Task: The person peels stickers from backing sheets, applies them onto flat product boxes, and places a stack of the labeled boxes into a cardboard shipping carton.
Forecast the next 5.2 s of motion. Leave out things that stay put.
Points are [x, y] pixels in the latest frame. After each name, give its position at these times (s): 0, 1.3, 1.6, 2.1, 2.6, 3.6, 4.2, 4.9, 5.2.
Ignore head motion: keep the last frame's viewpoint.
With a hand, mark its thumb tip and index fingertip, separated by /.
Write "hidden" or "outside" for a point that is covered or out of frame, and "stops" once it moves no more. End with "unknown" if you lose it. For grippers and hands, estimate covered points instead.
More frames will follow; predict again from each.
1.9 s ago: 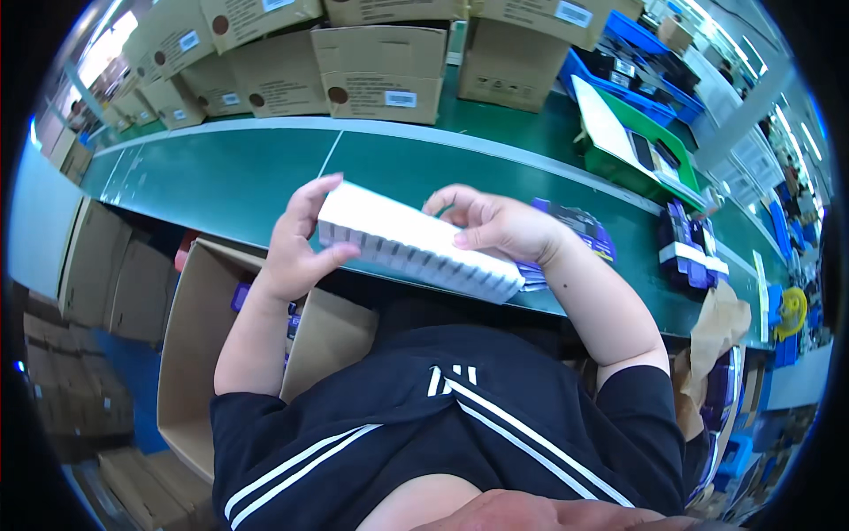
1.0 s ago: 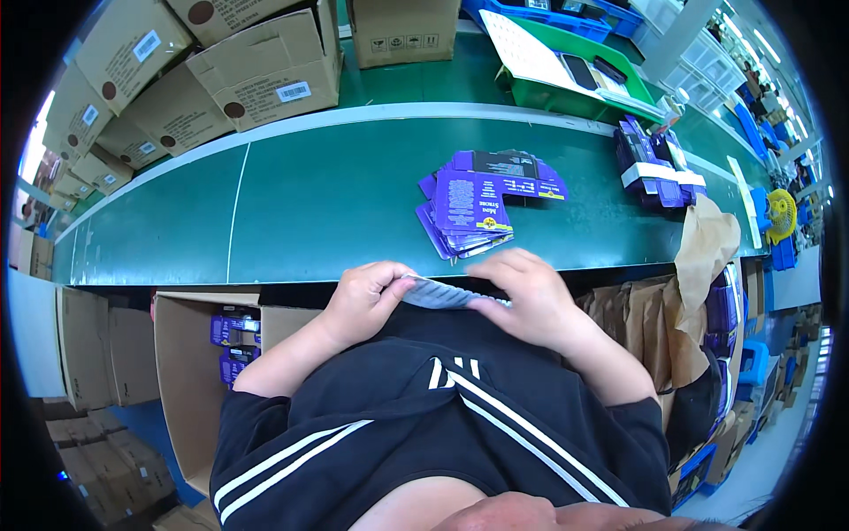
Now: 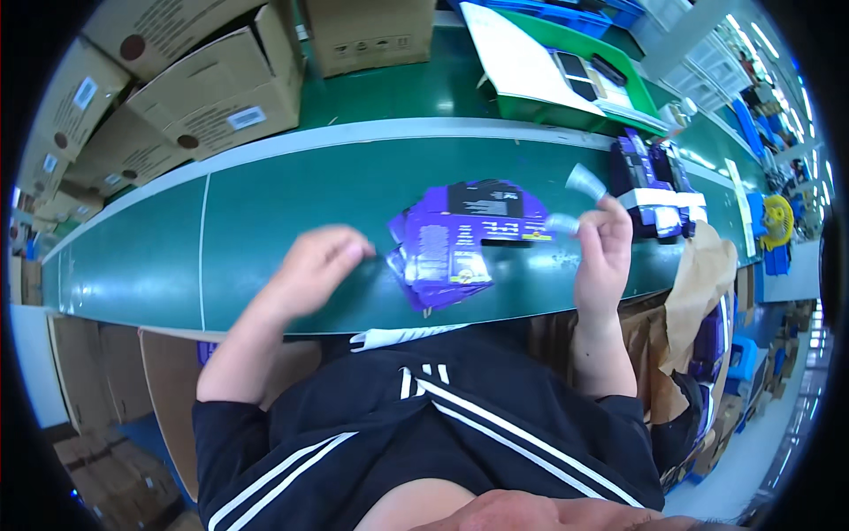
flat purple product box: [462, 235] [451, 242] [451, 242] [455, 244] [457, 240] [323, 218] stops
flat purple product box: hidden hidden hidden hidden hidden [454, 250] [454, 250] [460, 238] [380, 189]
small white barcode sticker: [562, 223] [442, 215] [444, 214] [450, 212] [306, 193] [306, 193] [306, 193] [306, 193] hidden
small white barcode sticker: [585, 182] [458, 156] [458, 157] [462, 155] [464, 154] [440, 215] [442, 214] [301, 196] [301, 196]
left hand: [369, 261]/[373, 259] [434, 252]/[420, 231] [435, 252]/[425, 225] [440, 248]/[443, 214] [433, 224]/[434, 195] [427, 262]/[428, 240] [429, 260]/[435, 233] [440, 246]/[443, 198] [382, 215]/[362, 151]
right hand: [571, 235]/[588, 200] [463, 208]/[478, 167] [464, 208]/[477, 169] [474, 207]/[478, 166] [504, 248]/[482, 173] [455, 208]/[470, 188] [465, 204]/[471, 185] [508, 231]/[483, 171] [462, 219]/[451, 153]

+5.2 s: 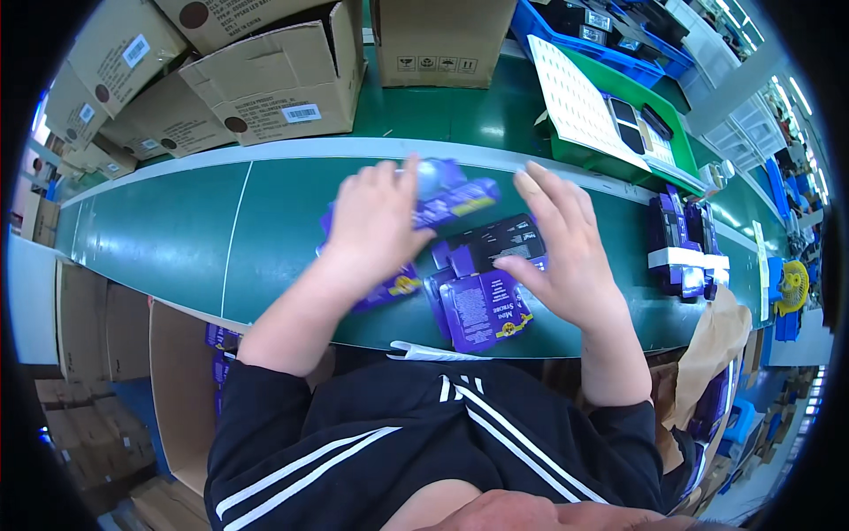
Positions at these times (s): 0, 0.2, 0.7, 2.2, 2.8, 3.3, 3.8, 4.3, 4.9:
flat purple product box: [424, 210] [387, 214] [354, 232] [354, 232] [354, 232] [354, 232] [354, 232] hidden hidden
flat purple product box: [484, 279] [484, 279] [484, 279] [484, 279] [484, 279] [497, 266] [467, 227] [351, 234] [351, 234]
small white barcode sticker: hidden hidden hidden [484, 244] [491, 239] [333, 208] stops
small white barcode sticker: hidden hidden hidden [501, 179] [516, 175] [527, 179] [549, 132] [480, 236] [467, 240]
left hand: [422, 236]/[411, 169] [391, 241]/[384, 188] [423, 339]/[412, 345] [464, 288]/[468, 268] [484, 275]/[497, 255] [491, 275]/[494, 235] [450, 241]/[458, 159] [443, 274]/[445, 240] [448, 273]/[445, 252]
right hand: [505, 254]/[507, 189] [485, 308]/[478, 265] [449, 352]/[444, 338] [502, 232]/[517, 195] [510, 237]/[525, 193] [541, 282]/[532, 202] [526, 249]/[530, 171] [493, 235]/[505, 216] [480, 236]/[495, 220]

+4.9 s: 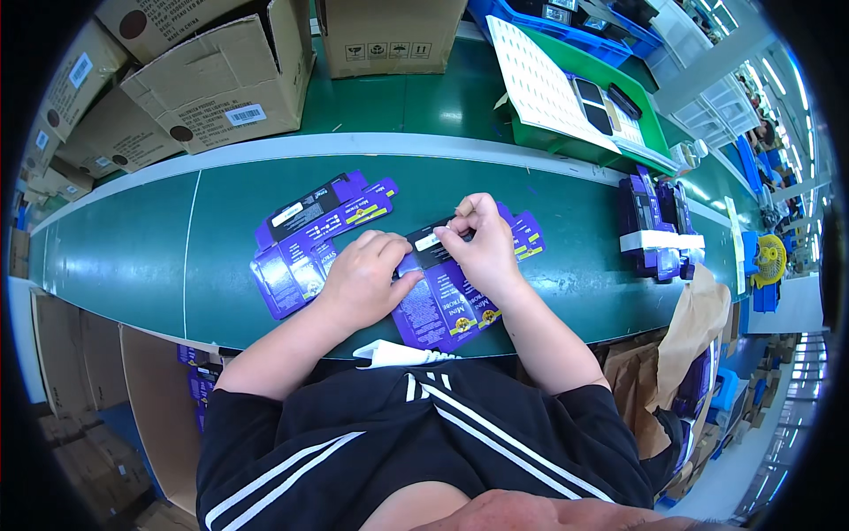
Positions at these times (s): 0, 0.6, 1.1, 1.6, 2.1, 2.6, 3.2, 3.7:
flat purple product box: [439, 279] [439, 279] [439, 279] [446, 279] [449, 258] [295, 240] stops
small white barcode sticker: [428, 240] [437, 237] [436, 238] [277, 215] stops
left hand: [411, 274]/[407, 253] [416, 271]/[421, 245] [415, 270]/[420, 246] [436, 261]/[437, 219] [444, 253]/[444, 185] [366, 313]/[371, 253] [393, 357]/[395, 352] [381, 322]/[389, 318]
right hand: [443, 233]/[458, 216] [450, 231]/[463, 213] [456, 230]/[459, 210] [482, 238]/[483, 217] [492, 261]/[487, 222] [493, 266]/[450, 215] [437, 361]/[423, 341] [492, 316]/[495, 302]

